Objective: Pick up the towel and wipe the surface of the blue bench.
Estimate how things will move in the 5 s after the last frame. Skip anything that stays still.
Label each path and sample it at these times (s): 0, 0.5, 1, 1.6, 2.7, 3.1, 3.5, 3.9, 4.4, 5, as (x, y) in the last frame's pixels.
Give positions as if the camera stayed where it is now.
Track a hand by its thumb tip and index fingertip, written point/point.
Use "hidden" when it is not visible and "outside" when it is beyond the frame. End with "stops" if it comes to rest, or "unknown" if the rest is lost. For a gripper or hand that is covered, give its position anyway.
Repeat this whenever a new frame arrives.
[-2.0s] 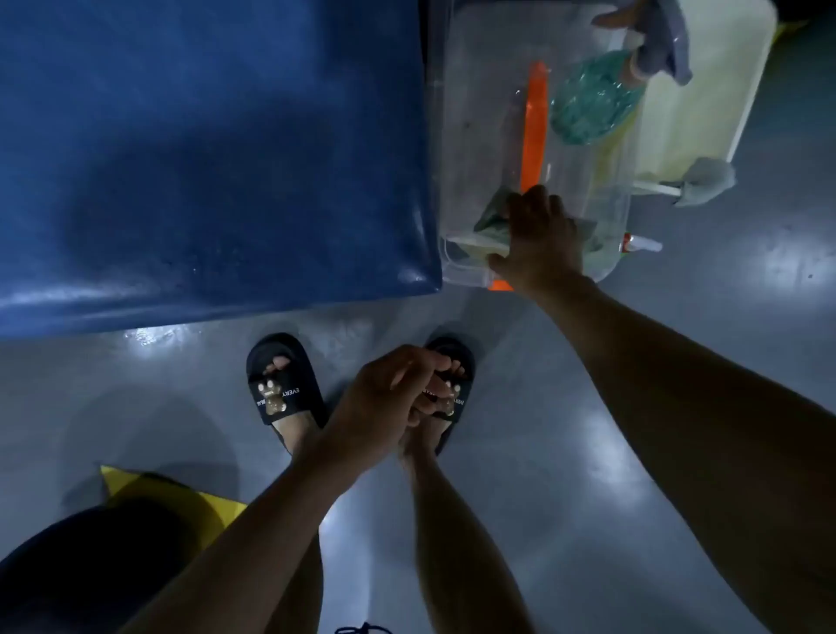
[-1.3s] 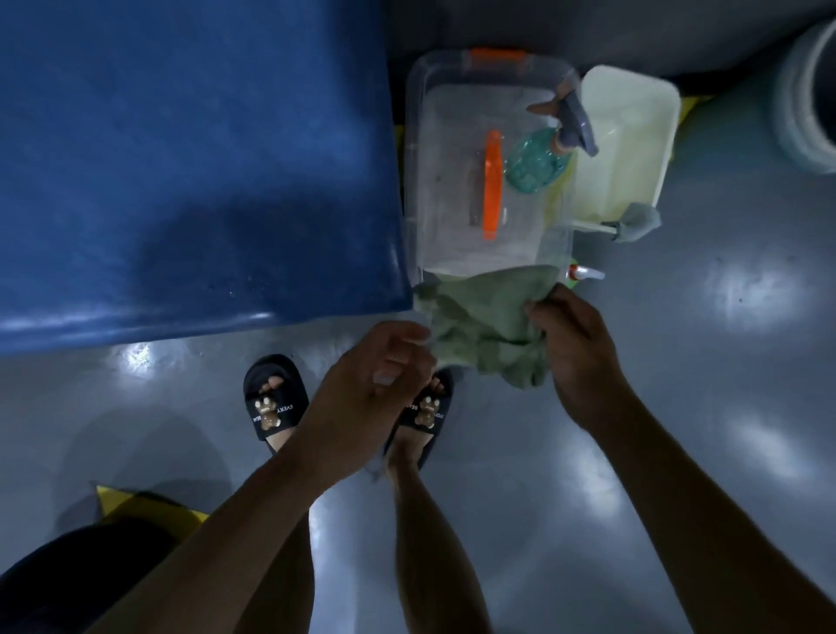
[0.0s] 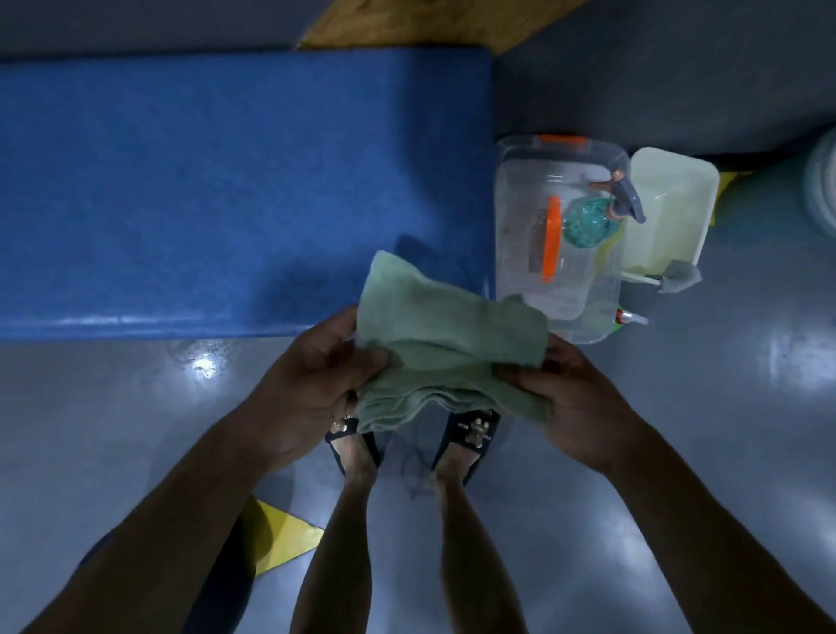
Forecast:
light green towel: (444, 345) (455, 391) (459, 397) (515, 270) (429, 254) (432, 276) (448, 222) (385, 269) (325, 295) (476, 259)
left hand: (396, 359)/(406, 323) (433, 405)/(426, 349) (456, 430)/(456, 399) (241, 271)/(240, 228) (228, 256)/(223, 210) stops
right hand: (503, 378)/(486, 342) (485, 376)/(498, 310) (474, 368)/(453, 367) (504, 277)/(525, 276) (411, 280)/(433, 248) (451, 265)/(456, 236) (453, 254)/(468, 214) (408, 287)/(387, 256) (328, 330)/(330, 284) (472, 272)/(490, 248)

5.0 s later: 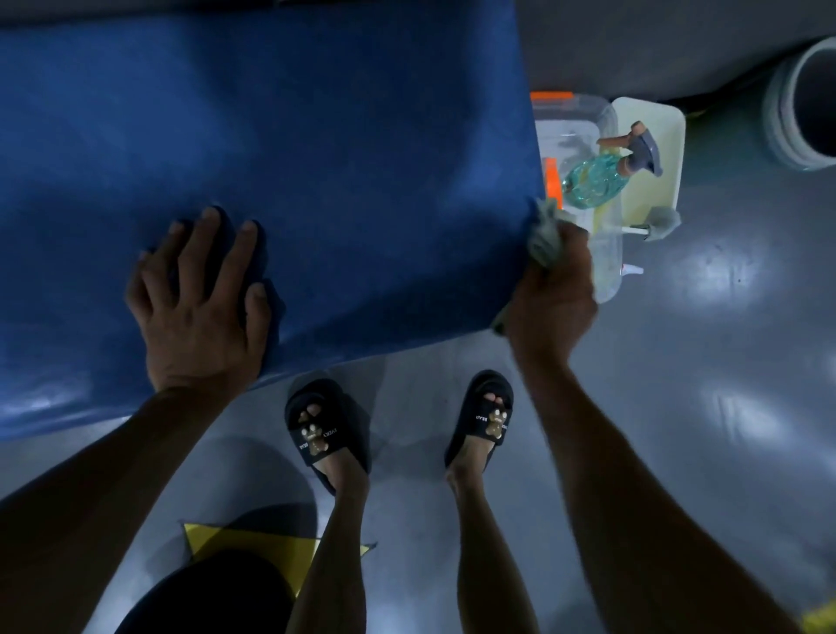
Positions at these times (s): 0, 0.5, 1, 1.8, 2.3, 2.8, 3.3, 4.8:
light green towel: (543, 239) (523, 192) (443, 185) (425, 166) (495, 122) (546, 116) (309, 195) outside
right hand: (544, 254)/(554, 224) (545, 216)/(537, 167) (458, 195)/(448, 173) (424, 208)/(434, 148) (504, 156)/(514, 102) (542, 132)/(541, 115) (370, 206)/(324, 160) (526, 16)/(530, 20)

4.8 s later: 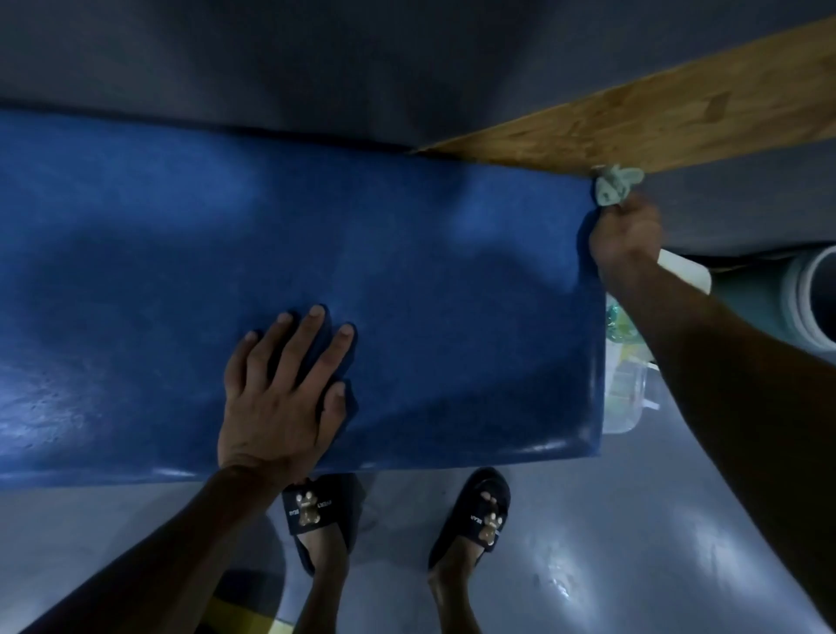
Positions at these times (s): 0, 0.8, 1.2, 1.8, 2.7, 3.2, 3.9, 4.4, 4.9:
light green towel: (615, 187) (529, 189) (325, 180) (256, 176) (509, 212) (226, 242) (188, 290) (175, 330) (295, 361)
left hand: (337, 379)/(336, 323) (337, 379)/(336, 323) (336, 380)/(337, 326) (338, 377)/(337, 327) (337, 383)/(337, 330) (124, 330)/(123, 279) (115, 326)/(121, 275) stops
right hand: (617, 205)/(615, 202) (544, 216)/(543, 170) (351, 211)/(329, 155) (286, 207)/(258, 154) (521, 248)/(520, 195) (228, 284)/(228, 215) (198, 334)/(191, 268) (164, 372)/(185, 311) (278, 396)/(309, 346)

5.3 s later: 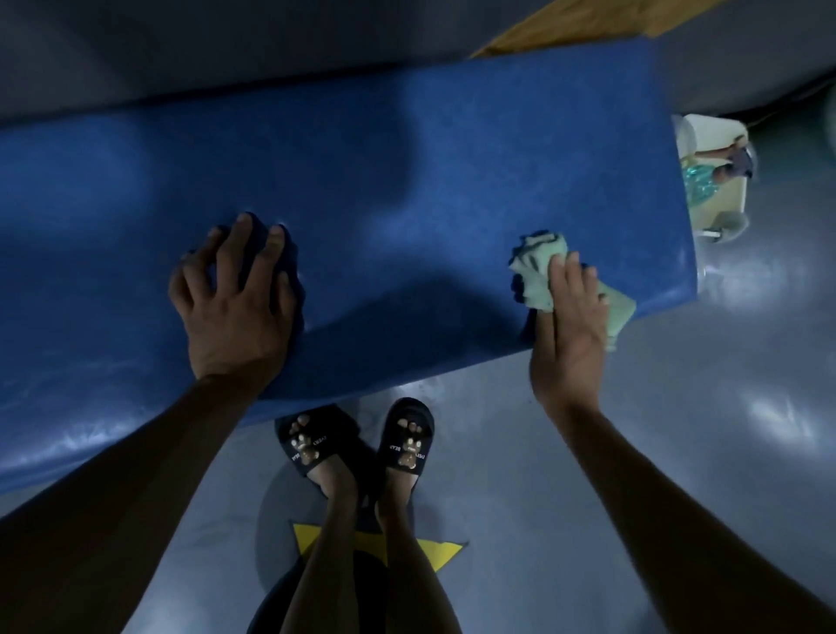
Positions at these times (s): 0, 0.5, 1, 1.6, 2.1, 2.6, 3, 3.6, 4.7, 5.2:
light green towel: (549, 277) (476, 314) (463, 309) (343, 323) (460, 328) (474, 303) (311, 347) (169, 362) (290, 276) (364, 201)
left hand: (281, 276)/(269, 232) (281, 274)/(272, 231) (223, 337)/(207, 280) (207, 352)/(194, 300) (204, 353)/(191, 303) (206, 353)/(193, 303) (183, 350)/(176, 301) (138, 346)/(120, 288) (136, 342)/(127, 288) (139, 343)/(128, 289)
right hand: (549, 305)/(557, 260) (498, 339)/(482, 297) (502, 329)/(473, 289) (363, 366)/(351, 309) (448, 366)/(467, 311) (478, 328)/(492, 288) (332, 384)/(326, 330) (182, 416)/(147, 354) (291, 326)/(295, 264) (365, 259)/(370, 199)

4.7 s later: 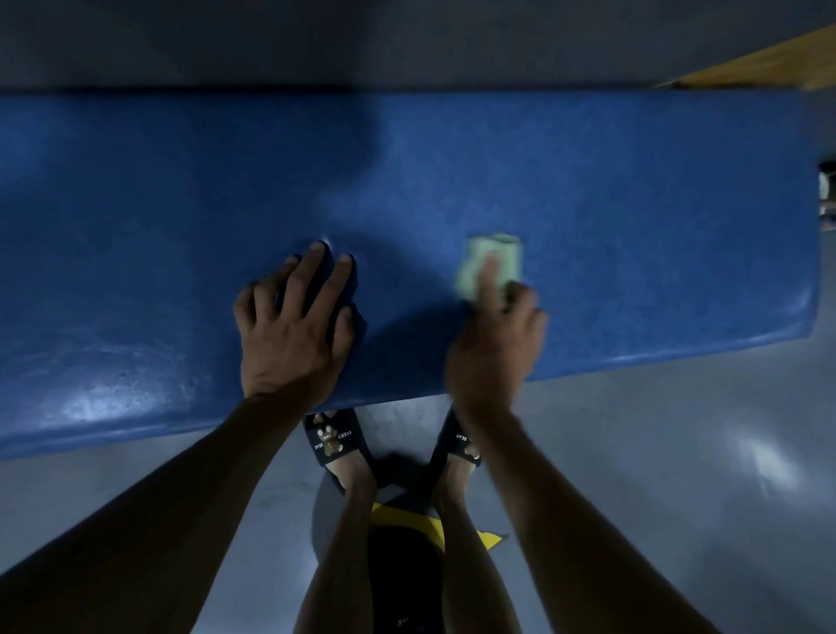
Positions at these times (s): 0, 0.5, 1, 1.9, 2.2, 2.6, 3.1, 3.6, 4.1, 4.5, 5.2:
light green towel: (489, 267) (566, 208) (565, 189) (329, 202) (590, 137) (348, 173) (405, 107) (595, 98) (585, 102) (340, 129) (304, 110)
right hand: (479, 312)/(496, 257) (558, 261)/(566, 206) (580, 234)/(579, 179) (366, 241)/(337, 186) (606, 183)/(597, 127) (408, 185)/(362, 152) (430, 151)/(416, 89) (597, 146)/(603, 92) (611, 146)/(595, 80) (387, 177)/(348, 119) (341, 152)/(316, 96)

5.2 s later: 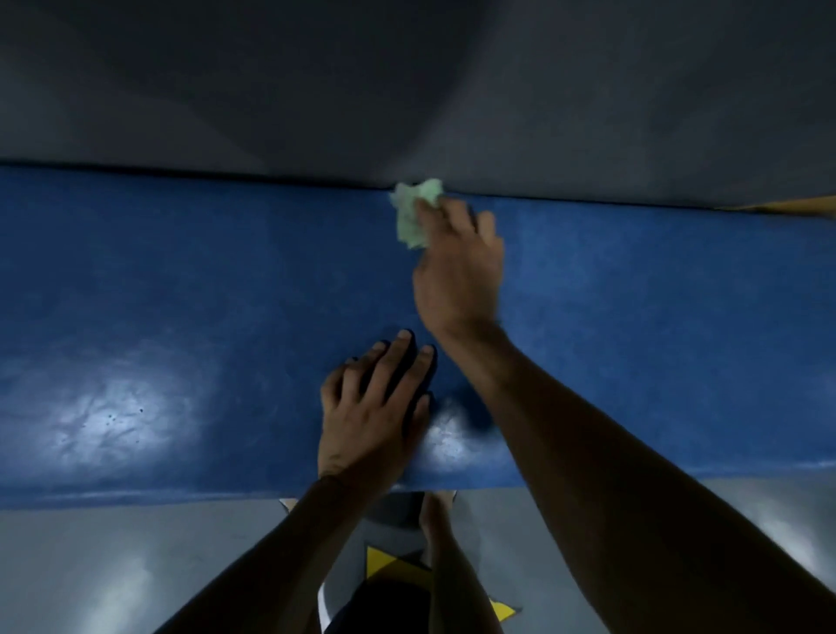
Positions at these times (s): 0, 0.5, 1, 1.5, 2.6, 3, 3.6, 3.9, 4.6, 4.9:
light green towel: (415, 213) (545, 221) (395, 211) (180, 212) (300, 229) (457, 257) (464, 301) (230, 341) (269, 425) (463, 400)
left hand: (420, 395)/(417, 348) (210, 334)/(196, 272) (185, 335)/(171, 277) (184, 330)/(171, 278) (189, 331)/(170, 274) (187, 331)/(170, 276) (189, 334)/(170, 275) stops
right hand: (443, 254)/(427, 201) (534, 268)/(553, 215) (428, 255)/(408, 204) (229, 250)/(194, 204) (311, 284)/(317, 224) (469, 311)/(469, 248) (479, 350)/(480, 291) (268, 394)/(242, 327) (307, 451)/(275, 413) (458, 450)/(474, 397)

